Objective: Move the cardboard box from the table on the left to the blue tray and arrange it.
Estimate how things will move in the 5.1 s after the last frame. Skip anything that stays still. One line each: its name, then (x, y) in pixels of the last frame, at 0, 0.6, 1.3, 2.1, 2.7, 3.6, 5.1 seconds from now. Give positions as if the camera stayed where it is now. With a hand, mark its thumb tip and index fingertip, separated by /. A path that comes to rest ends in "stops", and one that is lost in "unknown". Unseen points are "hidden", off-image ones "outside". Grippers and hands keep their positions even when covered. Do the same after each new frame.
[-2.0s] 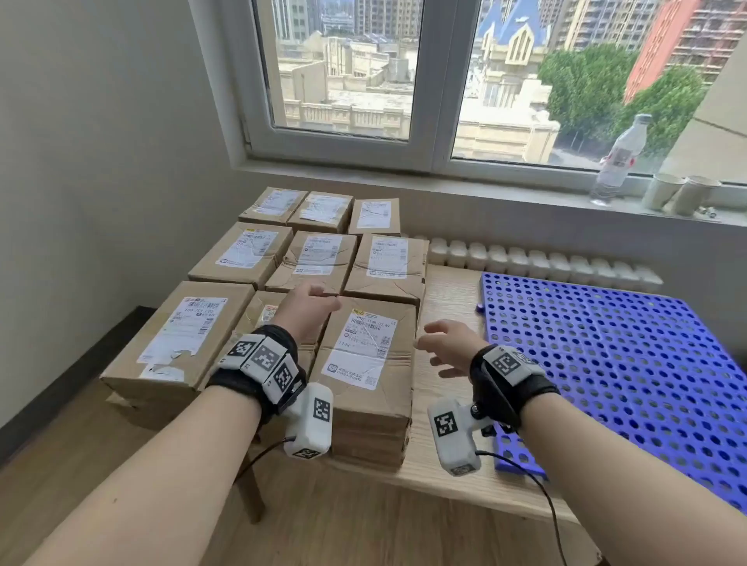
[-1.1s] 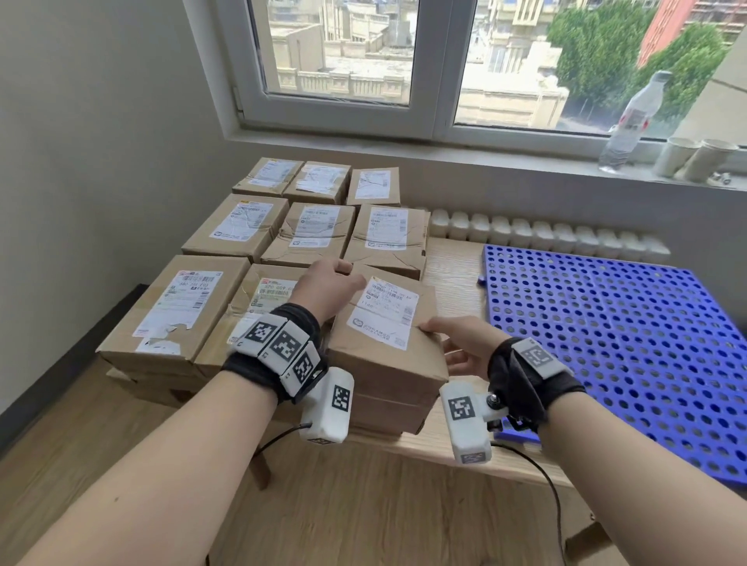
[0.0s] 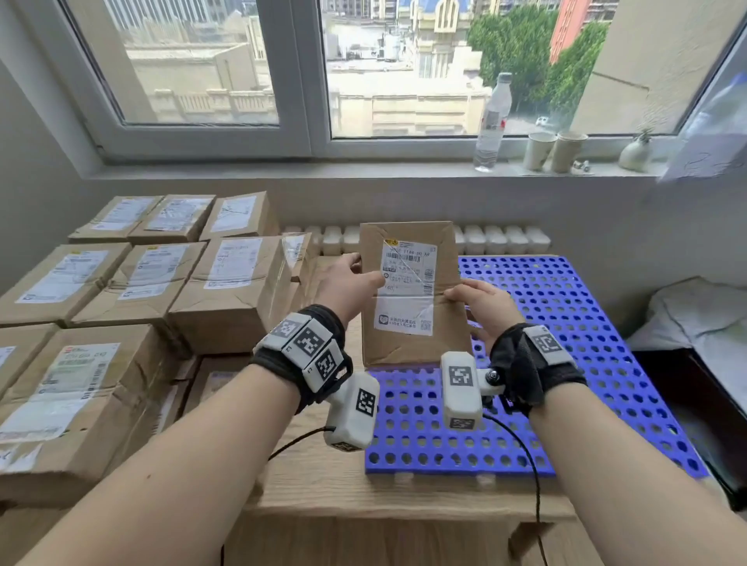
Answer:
cardboard box with yellow-marked white label: (411, 293) (460, 231) (427, 257) (425, 266) (427, 262) (422, 268) (422, 268)
left hand: (382, 278)/(370, 255) (442, 215)/(420, 204) (409, 246)/(401, 238) (413, 262)/(396, 255) (409, 243)/(388, 245) (383, 262)/(377, 259) (1, 358)/(17, 350)
right hand: (445, 294)/(446, 283) (496, 234)/(489, 221) (453, 257)/(452, 251) (450, 267)/(449, 262) (460, 256)/(459, 254) (423, 269)/(413, 264) (120, 387)/(115, 386)

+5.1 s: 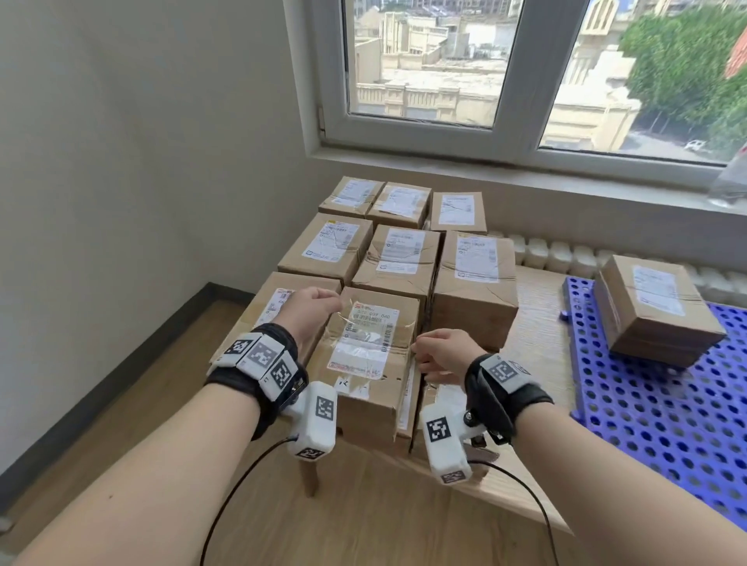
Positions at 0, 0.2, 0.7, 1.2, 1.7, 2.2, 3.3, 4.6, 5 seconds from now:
cardboard box with shiny taped label: (366, 352) (366, 352) (374, 350) (380, 348) (409, 323) (581, 320) outside (742, 317) (740, 318)
left hand: (343, 303)/(344, 299) (351, 306)/(349, 301) (373, 314)/(348, 300) (376, 315)/(348, 295) (402, 284)/(376, 263) (591, 285)/(539, 250) outside (684, 263)/(655, 243) (651, 284)/(616, 258)
right hand: (416, 351)/(411, 348) (409, 352)/(407, 350) (416, 352)/(406, 354) (414, 355)/(412, 343) (456, 331)/(454, 308) (626, 335)/(630, 304) outside outside outside

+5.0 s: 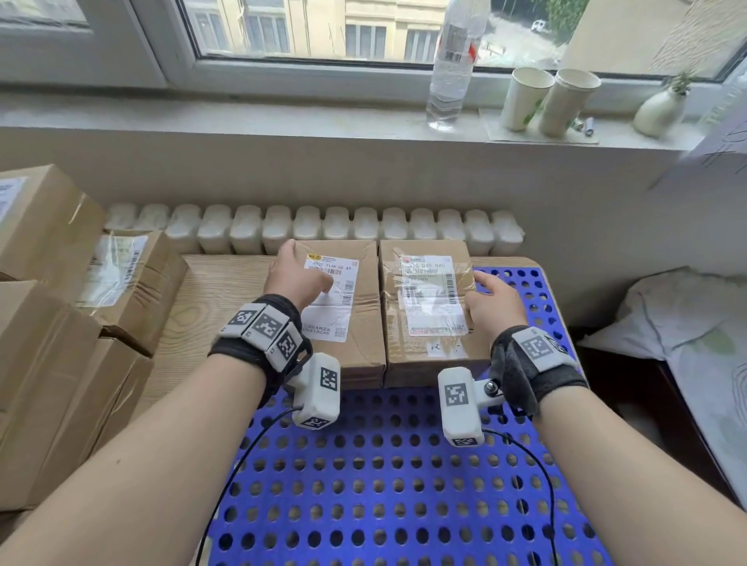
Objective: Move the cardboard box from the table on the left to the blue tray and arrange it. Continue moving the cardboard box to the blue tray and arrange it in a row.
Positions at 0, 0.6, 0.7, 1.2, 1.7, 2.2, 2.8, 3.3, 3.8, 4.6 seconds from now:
left hand: (326, 282)/(293, 243) (331, 289)/(301, 248) (331, 289)/(302, 248) (328, 263)/(291, 236) (322, 276)/(317, 254) (253, 479)/(259, 443) outside unknown
right hand: (468, 294)/(464, 271) (470, 297)/(468, 277) (471, 297)/(469, 278) (472, 296)/(487, 266) (452, 312)/(444, 271) (387, 474)/(366, 430) outside outside outside outside

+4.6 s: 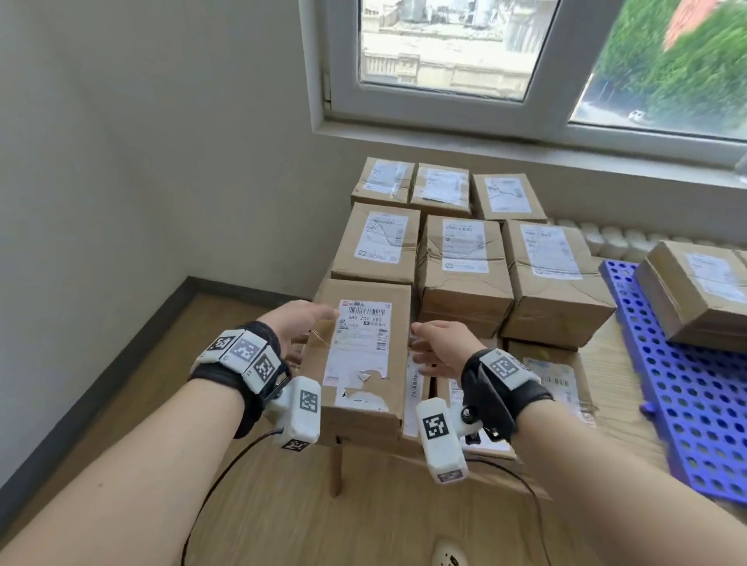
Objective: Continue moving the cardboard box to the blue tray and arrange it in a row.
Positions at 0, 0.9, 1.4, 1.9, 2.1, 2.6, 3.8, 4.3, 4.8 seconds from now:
cardboard box with torn label: (361, 352) (376, 315) (507, 319) outside outside outside outside outside outside
left hand: (340, 313)/(331, 317) (339, 288)/(342, 284) (480, 290)/(479, 279) outside outside outside outside outside outside
right hand: (412, 328)/(407, 335) (414, 276)/(413, 290) (569, 281)/(555, 298) outside outside outside outside outside outside

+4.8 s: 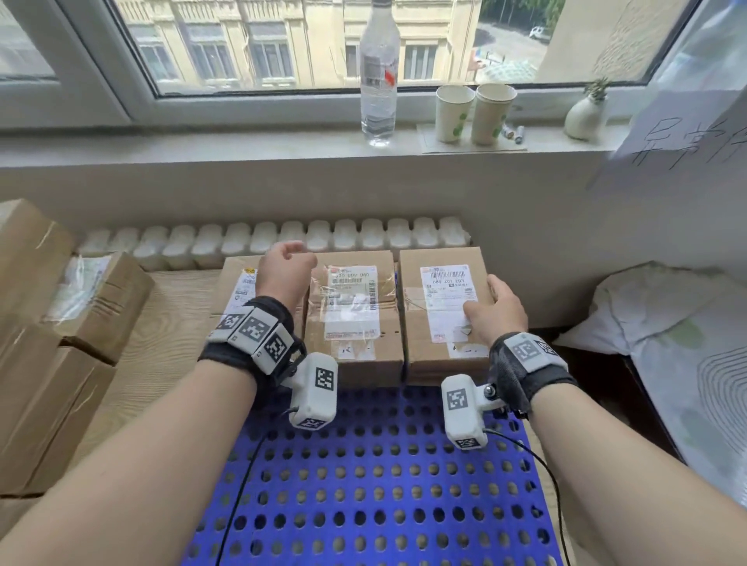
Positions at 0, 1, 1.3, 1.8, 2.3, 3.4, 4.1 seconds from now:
cardboard box with yellow-marked white label: (242, 296) (264, 320) stops
left hand: (310, 260)/(305, 245) (261, 294)/(233, 287) (254, 294)/(230, 282) (290, 283)/(281, 258) (258, 341)/(250, 314) outside outside
right hand: (473, 303)/(491, 274) (465, 306)/(486, 279) (465, 307)/(480, 279) (401, 290)/(403, 260) (313, 346)/(298, 322) outside outside

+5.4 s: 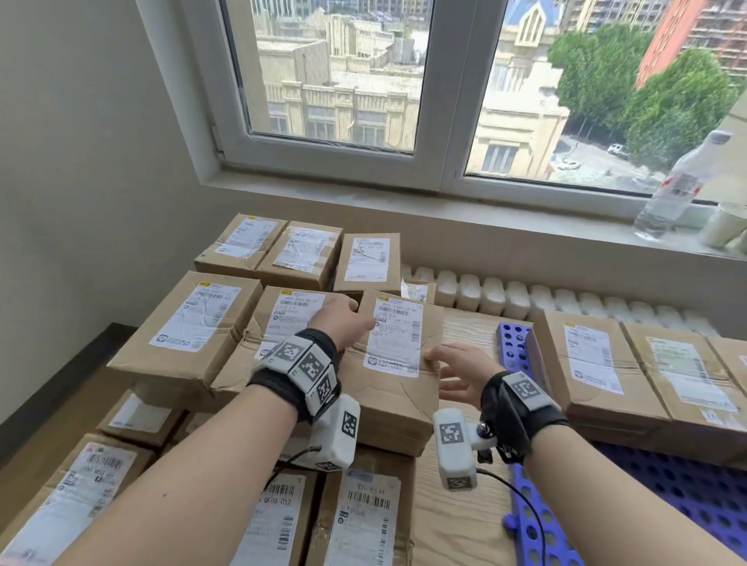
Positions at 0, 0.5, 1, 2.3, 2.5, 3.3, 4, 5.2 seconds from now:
creased cardboard box with white label: (393, 356) (449, 356) (556, 426) (610, 489) stops
left hand: (375, 319)/(369, 317) (416, 319)/(415, 314) (516, 389)/(511, 360) (614, 464)/(582, 438) (615, 464)/(581, 438) (602, 440)/(585, 427) (485, 359)/(480, 346) (252, 314)/(252, 299)
right hand: (426, 358)/(425, 355) (479, 355)/(478, 347) (609, 433)/(611, 421) (688, 507)/(670, 483) (691, 507)/(672, 485) (706, 479)/(694, 464) (563, 383)/(552, 373) (344, 334)/(335, 331)

